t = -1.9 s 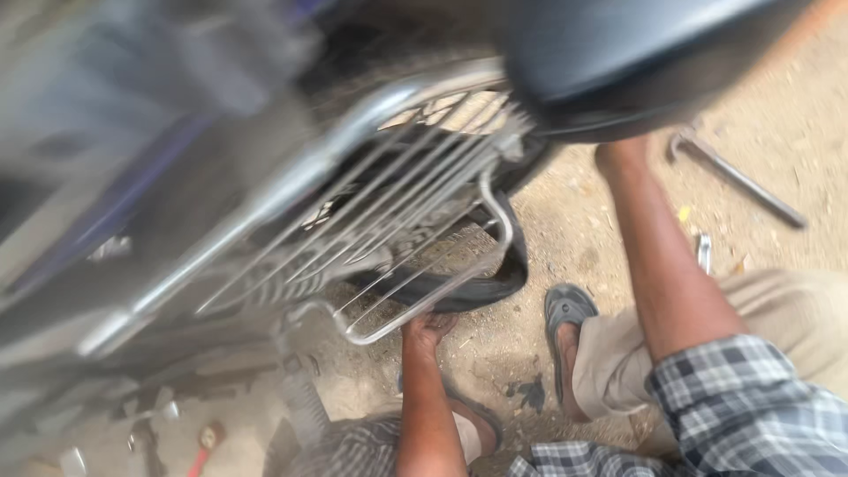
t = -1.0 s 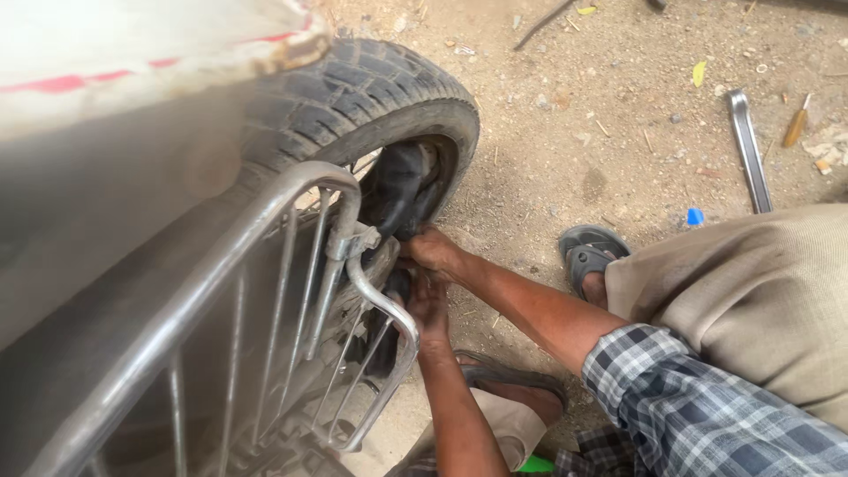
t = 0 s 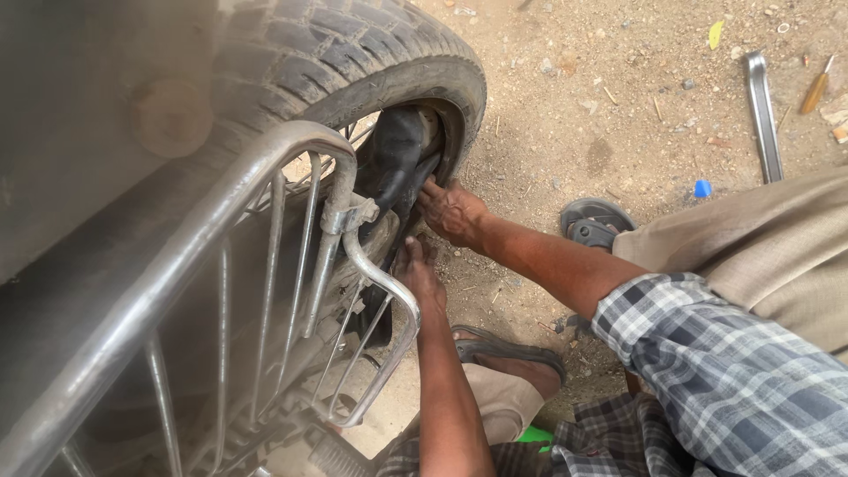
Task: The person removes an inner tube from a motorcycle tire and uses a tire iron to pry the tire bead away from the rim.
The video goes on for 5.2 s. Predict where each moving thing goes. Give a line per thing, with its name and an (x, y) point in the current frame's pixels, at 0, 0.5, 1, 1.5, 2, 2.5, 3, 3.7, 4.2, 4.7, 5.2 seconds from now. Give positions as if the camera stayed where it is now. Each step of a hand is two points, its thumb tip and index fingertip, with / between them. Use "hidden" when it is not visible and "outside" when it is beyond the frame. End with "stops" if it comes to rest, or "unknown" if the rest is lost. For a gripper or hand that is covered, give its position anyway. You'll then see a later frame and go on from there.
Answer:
black rubber inner tube: (395, 179) (405, 160) (395, 159) (416, 170) (407, 174) (409, 170) (414, 254) (451, 267) (407, 236) (409, 214) (410, 215)
left hand: (411, 237)/(408, 232) (447, 222)/(421, 194) (463, 237)/(422, 213) (475, 248)/(423, 218) (472, 246)/(419, 221) (413, 289)/(410, 285) (390, 325)/(386, 315) (420, 318)/(423, 309) (340, 329)/(341, 318) (389, 265)/(390, 258) (445, 239)/(404, 222)
right hand: (447, 214)/(415, 201) (455, 236)/(433, 205) (408, 227)/(382, 198) (440, 235)/(436, 212) (447, 225)/(437, 192) (456, 209)/(451, 192) (479, 193)/(457, 182) (448, 181)/(462, 165) (437, 192)/(425, 176) (417, 183)/(424, 167) (413, 187)/(430, 176)

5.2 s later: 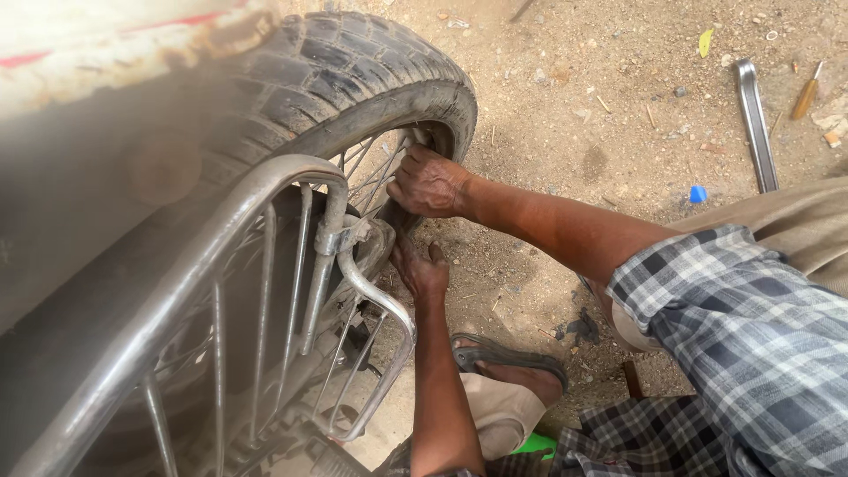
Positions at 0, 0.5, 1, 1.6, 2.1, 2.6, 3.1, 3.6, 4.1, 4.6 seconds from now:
black rubber inner tube: (401, 223) (409, 236) (409, 256) (410, 232) (409, 222) (410, 224) (391, 272) hidden hidden hidden
left hand: (436, 245)/(395, 229) (440, 247)/(402, 233) (466, 274)/(418, 249) (466, 266)/(412, 240) (460, 258)/(410, 231) (453, 257)/(404, 238) (351, 355)/(343, 356) (354, 357)/(360, 338) (349, 343)/(354, 321) (345, 341)/(347, 321)
right hand: (404, 195)/(420, 184) (418, 215)/(410, 194) (431, 256)/(407, 218) (423, 265)/(417, 239) (440, 240)/(428, 205) (443, 217)/(448, 203) (447, 193)/(439, 185) (468, 206)/(449, 194) (420, 222)/(408, 212) (390, 272)/(366, 223)

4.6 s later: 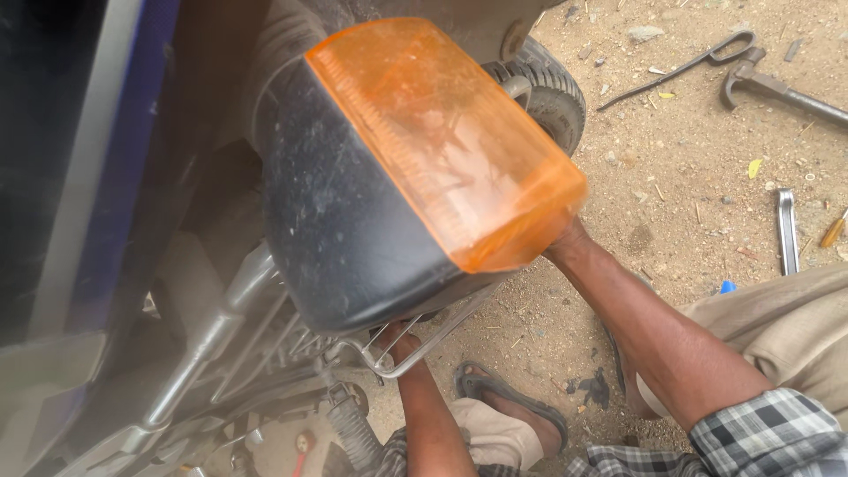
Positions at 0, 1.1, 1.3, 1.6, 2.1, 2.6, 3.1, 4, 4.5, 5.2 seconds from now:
black rubber inner tube: hidden (484, 255) (485, 261) (475, 315) (468, 265) (474, 217) (459, 221) (472, 217) (460, 237) (469, 236)
spoked motorcycle wheel with tire: (543, 106) (484, 157) (500, 148) (512, 154) (478, 148) stops
left hand: (377, 306)/(381, 292) (395, 309)/(395, 298) (395, 309)/(395, 299) (421, 330)/(419, 322) (418, 310)/(421, 301) (422, 288)/(424, 283) (414, 273)/(414, 273) (473, 278)/(447, 251) (488, 281)/(449, 250) (481, 268)/(441, 241)
right hand: (506, 193)/(495, 159) (443, 212)/(437, 209) (494, 164)/(469, 166) (487, 148)/(459, 152) (511, 245)/(513, 242) (474, 250)/(458, 230) (485, 263)/(463, 236) (483, 270)/(460, 248) (482, 263)/(473, 226) (499, 229)/(504, 221)

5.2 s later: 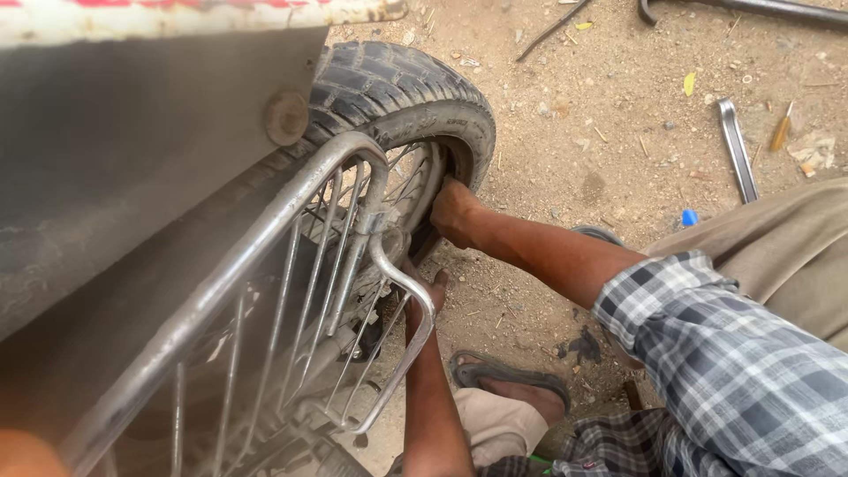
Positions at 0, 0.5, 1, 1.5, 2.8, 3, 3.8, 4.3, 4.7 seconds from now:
spoked motorcycle wheel with tire: (364, 212) (364, 212) (364, 212) (364, 212) (303, 309) (312, 271) (297, 285) (331, 238) (315, 268)
left hand: (448, 269)/(398, 252) (443, 260)/(405, 241) (350, 357)/(360, 352) (356, 346)/(364, 342) (363, 373)/(367, 365) (361, 355)/(365, 344) (412, 313)/(381, 294) (459, 311)/(429, 288) (450, 302)/(436, 283)
right hand: (453, 227)/(457, 214) (450, 230)/(440, 205) (456, 222)/(446, 206) (459, 228)/(455, 212) (430, 222)/(414, 236) (436, 227)/(421, 204) (417, 267)/(398, 257) (478, 250)/(469, 232) (488, 275)/(449, 249)

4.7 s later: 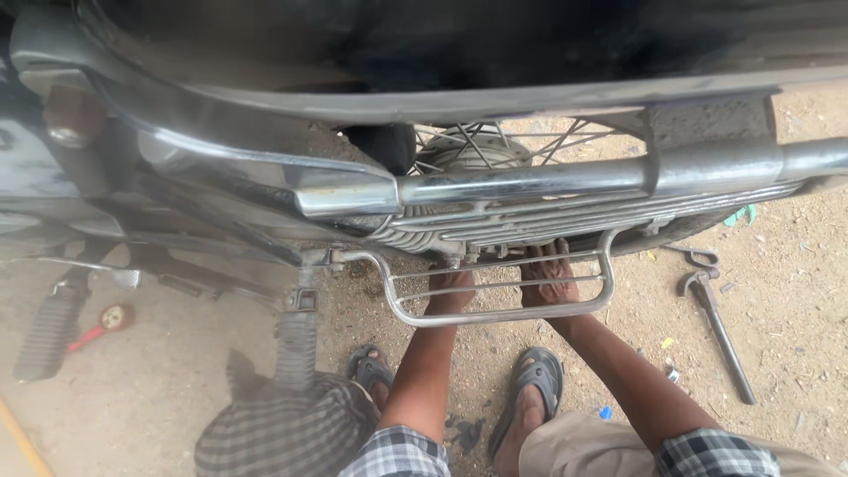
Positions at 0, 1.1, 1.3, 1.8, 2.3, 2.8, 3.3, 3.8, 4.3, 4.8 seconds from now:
spoked motorcycle wheel with tire: (490, 172) (481, 166) (514, 166) (519, 159) (504, 158) (527, 160) (508, 164) (515, 147) (506, 179) (503, 178)
left hand: (467, 276)/(466, 258) (460, 256)/(454, 245) (455, 249)/(449, 240) (378, 222)/(382, 216) (385, 219)/(371, 217) (428, 242)/(420, 250) (419, 253)/(417, 251) (374, 230)/(373, 227) (395, 247)/(386, 242) (444, 258)/(437, 244)
right hand: (523, 285)/(521, 250) (539, 240)/(543, 217) (536, 256)/(539, 236) (517, 247)/(516, 228) (519, 251)/(511, 231) (610, 261)/(604, 246) (543, 236)/(531, 219) (522, 223)/(530, 219) (564, 245)/(567, 243) (598, 268)/(598, 249)

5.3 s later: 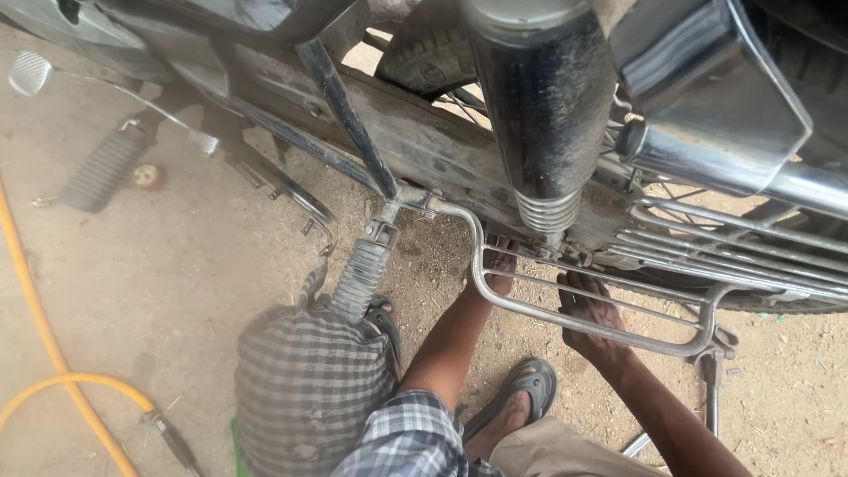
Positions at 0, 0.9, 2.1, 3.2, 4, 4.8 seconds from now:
spoked motorcycle wheel with tire: (623, 179) (642, 174) (635, 175) (623, 179) (636, 181) (635, 162)
left hand: (497, 241)/(506, 223) (528, 246)/(525, 225) (514, 268)/(518, 238) (513, 293)/(508, 254) (515, 270)/(513, 249) (532, 263)/(529, 250)
right hand: (572, 305)/(568, 271) (561, 279)/(566, 247) (523, 267)/(522, 248) (562, 278)/(567, 263) (538, 266)/(540, 249) (609, 287)/(600, 263)

